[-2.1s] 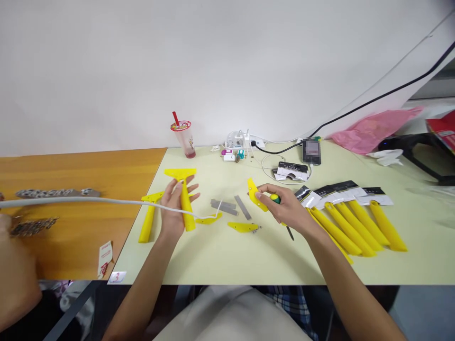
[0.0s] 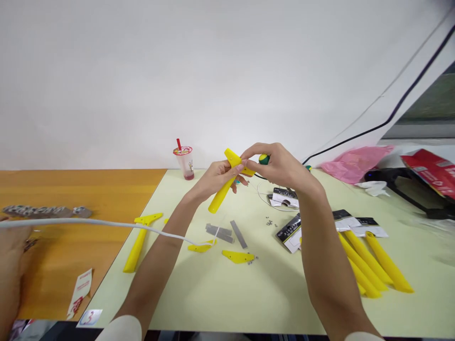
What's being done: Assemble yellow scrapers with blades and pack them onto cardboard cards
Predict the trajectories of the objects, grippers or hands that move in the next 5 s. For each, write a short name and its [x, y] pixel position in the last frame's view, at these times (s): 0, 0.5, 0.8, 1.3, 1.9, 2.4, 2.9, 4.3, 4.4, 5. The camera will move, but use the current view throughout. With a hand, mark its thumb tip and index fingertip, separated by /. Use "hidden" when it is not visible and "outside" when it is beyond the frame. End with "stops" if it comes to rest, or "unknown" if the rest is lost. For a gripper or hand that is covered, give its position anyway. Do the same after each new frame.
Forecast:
yellow T-shaped scraper handle: [225, 188] [214, 167] [212, 165] [217, 172] [226, 193] [229, 196] [226, 197] [230, 196] [230, 196] [226, 193]
yellow plastic clamp plate: [239, 163] [218, 145] [213, 144] [226, 153] [246, 180] [249, 189] [248, 191] [247, 194] [247, 194] [246, 186]
grey metal scraper blade: [238, 234] [238, 234] [238, 234] [248, 224] [270, 169] [258, 175] [262, 164] [261, 164] [261, 165] [256, 181]
green and yellow screwdriver: [264, 160] [251, 191] [243, 198] [231, 208] [295, 153] [277, 158] [292, 151] [293, 151] [293, 152] [273, 161]
left hand: [248, 164]/[250, 170] [227, 145]/[226, 151] [222, 140]/[222, 147] [235, 155]/[233, 161] [254, 188]/[252, 192] [256, 196]/[254, 203] [255, 198]/[252, 205] [251, 201]/[248, 206] [251, 201]/[247, 207] [253, 192]/[249, 199]
right hand: [242, 161]/[240, 165] [243, 202]/[248, 201] [237, 230]/[239, 220] [234, 225]/[235, 216] [267, 146]/[265, 151] [251, 154]/[251, 159] [261, 142]/[262, 145] [261, 142]/[262, 146] [262, 142]/[262, 146] [244, 160]/[250, 167]

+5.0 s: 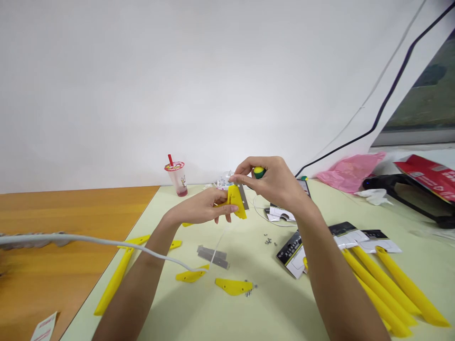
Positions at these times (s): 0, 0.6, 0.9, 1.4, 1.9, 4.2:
yellow T-shaped scraper handle: [215, 210] [211, 209] [211, 211] [210, 202] [209, 203] [179, 183]
yellow plastic clamp plate: [236, 202] [234, 195] [233, 190] [227, 179] [226, 178] [187, 155]
grey metal scraper blade: [242, 195] [239, 191] [238, 187] [230, 173] [229, 172] [191, 150]
green and yellow screwdriver: [259, 173] [256, 171] [253, 171] [260, 174] [260, 173] [300, 228]
left hand: [242, 208]/[240, 215] [244, 203]/[238, 209] [239, 195]/[238, 205] [232, 181]/[233, 190] [235, 181]/[233, 189] [194, 156]/[189, 157]
right hand: [229, 173]/[237, 181] [223, 170]/[232, 177] [224, 170]/[227, 175] [233, 174]/[234, 181] [233, 174]/[233, 180] [232, 238]/[245, 238]

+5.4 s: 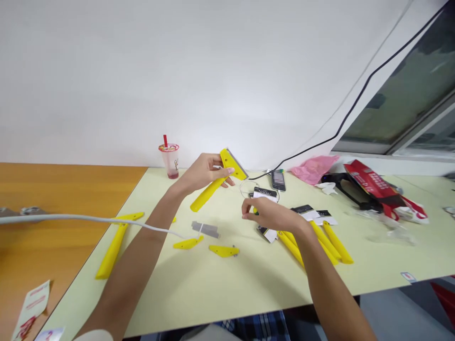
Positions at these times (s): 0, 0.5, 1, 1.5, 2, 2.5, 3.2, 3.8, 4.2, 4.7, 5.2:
yellow T-shaped scraper handle: [215, 184] [218, 184] [221, 194] [223, 196] [226, 195] [222, 176] [224, 175] [227, 182] [226, 183] [232, 189] [233, 190]
yellow plastic clamp plate: [232, 165] [228, 161] [237, 177] [240, 177] [243, 176] [224, 151] [227, 149] [233, 157] [228, 159] [235, 166] [238, 169]
grey metal scraper blade: [237, 162] [230, 156] hidden hidden hidden [226, 147] [229, 144] [235, 151] [229, 154] [237, 161] [240, 164]
green and yellow screwdriver: [256, 210] [255, 159] [244, 166] [248, 168] [260, 166] [258, 217] [245, 247] [259, 205] [253, 164] [256, 166] [263, 169]
left hand: [241, 174]/[238, 171] [237, 165]/[233, 166] [245, 182]/[240, 182] [249, 184]/[243, 184] [251, 182]/[246, 181] [232, 153]/[228, 154] [236, 151]/[232, 151] [241, 160]/[234, 162] [240, 163]/[235, 165] [243, 167]/[240, 169] [248, 171]/[243, 174]
right hand: [245, 215]/[245, 217] [240, 159]/[236, 163] [232, 172]/[230, 173] [234, 174]/[234, 166] [243, 169]/[242, 173] [250, 224]/[252, 229] [240, 254]/[238, 256] [245, 202]/[245, 207] [239, 161]/[240, 166] [240, 166]/[243, 165] [242, 172]/[245, 176]

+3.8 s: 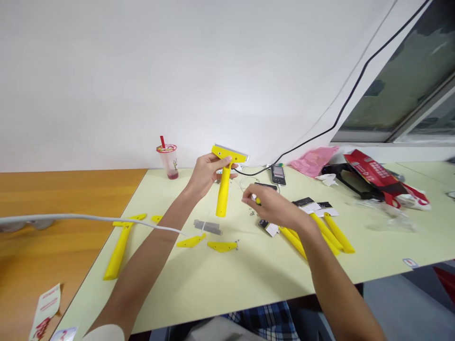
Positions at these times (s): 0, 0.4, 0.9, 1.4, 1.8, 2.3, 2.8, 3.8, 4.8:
yellow T-shaped scraper handle: [225, 180] [225, 181] [231, 187] [232, 188] [229, 192] [245, 165] [246, 163] [253, 164] [253, 165]
yellow plastic clamp plate: [230, 155] [226, 158] [233, 164] [235, 166] [237, 169] [237, 158] [237, 158] [248, 159] [253, 162]
grey metal scraper blade: [232, 150] [226, 152] [234, 159] [237, 161] [239, 165] [238, 153] [242, 153] [251, 155] [255, 158]
green and yellow screwdriver: [258, 201] [250, 161] [253, 163] [261, 165] [262, 170] [262, 162] [264, 161] [276, 158] [277, 160]
left hand: [238, 158]/[232, 160] [237, 161]/[233, 163] [240, 164]/[238, 166] [246, 168]/[242, 171] [249, 171]/[244, 174] [237, 173]/[246, 155] [231, 172]/[247, 156] [233, 175]/[254, 165] [237, 177]/[257, 173]
right hand: [244, 199]/[245, 204] [237, 159]/[238, 163] [238, 163]/[241, 162] [240, 169]/[244, 174] [240, 175]/[249, 177] [239, 162]/[245, 166] [240, 158]/[241, 159] [253, 155]/[249, 160] [253, 156]/[257, 161]

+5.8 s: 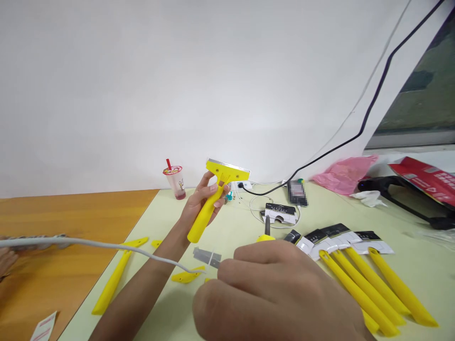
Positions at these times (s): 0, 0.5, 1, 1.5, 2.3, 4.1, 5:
yellow T-shaped scraper handle: [212, 201] [209, 199] [199, 208] [186, 238] [184, 240] [193, 251] [193, 254]
yellow plastic clamp plate: [227, 172] [225, 170] [214, 178] [202, 212] [197, 214] [210, 228] [212, 231]
grey metal scraper blade: [229, 165] [226, 163] [215, 170] [203, 205] [199, 208] [211, 222] [214, 227]
green and yellow screwdriver: hidden hidden [282, 287] [232, 204] [256, 191] [229, 201] [209, 210]
left hand: [217, 187]/[216, 171] [215, 187]/[216, 171] [204, 191]/[203, 176] [195, 223]/[192, 210] [191, 224]/[188, 214] [200, 235]/[202, 227] [202, 237]/[205, 231]

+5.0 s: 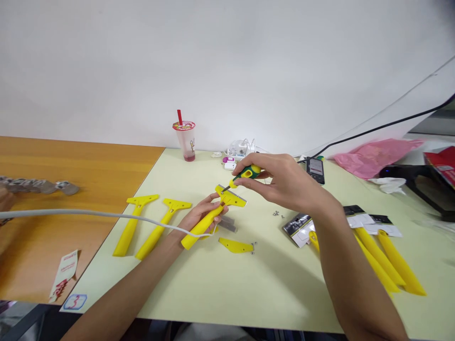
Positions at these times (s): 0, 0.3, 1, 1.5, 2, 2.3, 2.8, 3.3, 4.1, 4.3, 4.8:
left hand: [220, 202]/[221, 196] [221, 202]/[222, 196] [221, 202]/[220, 196] [221, 202]/[221, 195] [221, 196]/[221, 200] [223, 196]/[221, 204] [223, 197]/[220, 206] [224, 198]/[218, 204] stops
right hand: [237, 180]/[233, 175] [236, 180]/[233, 176] [239, 180]/[235, 178] [238, 181]/[236, 177] [234, 184]/[232, 181] [233, 186]/[231, 184] [233, 185]/[232, 182] [235, 184]/[233, 182] [234, 179]/[233, 177] [233, 178]/[234, 176] [234, 177]/[235, 173]

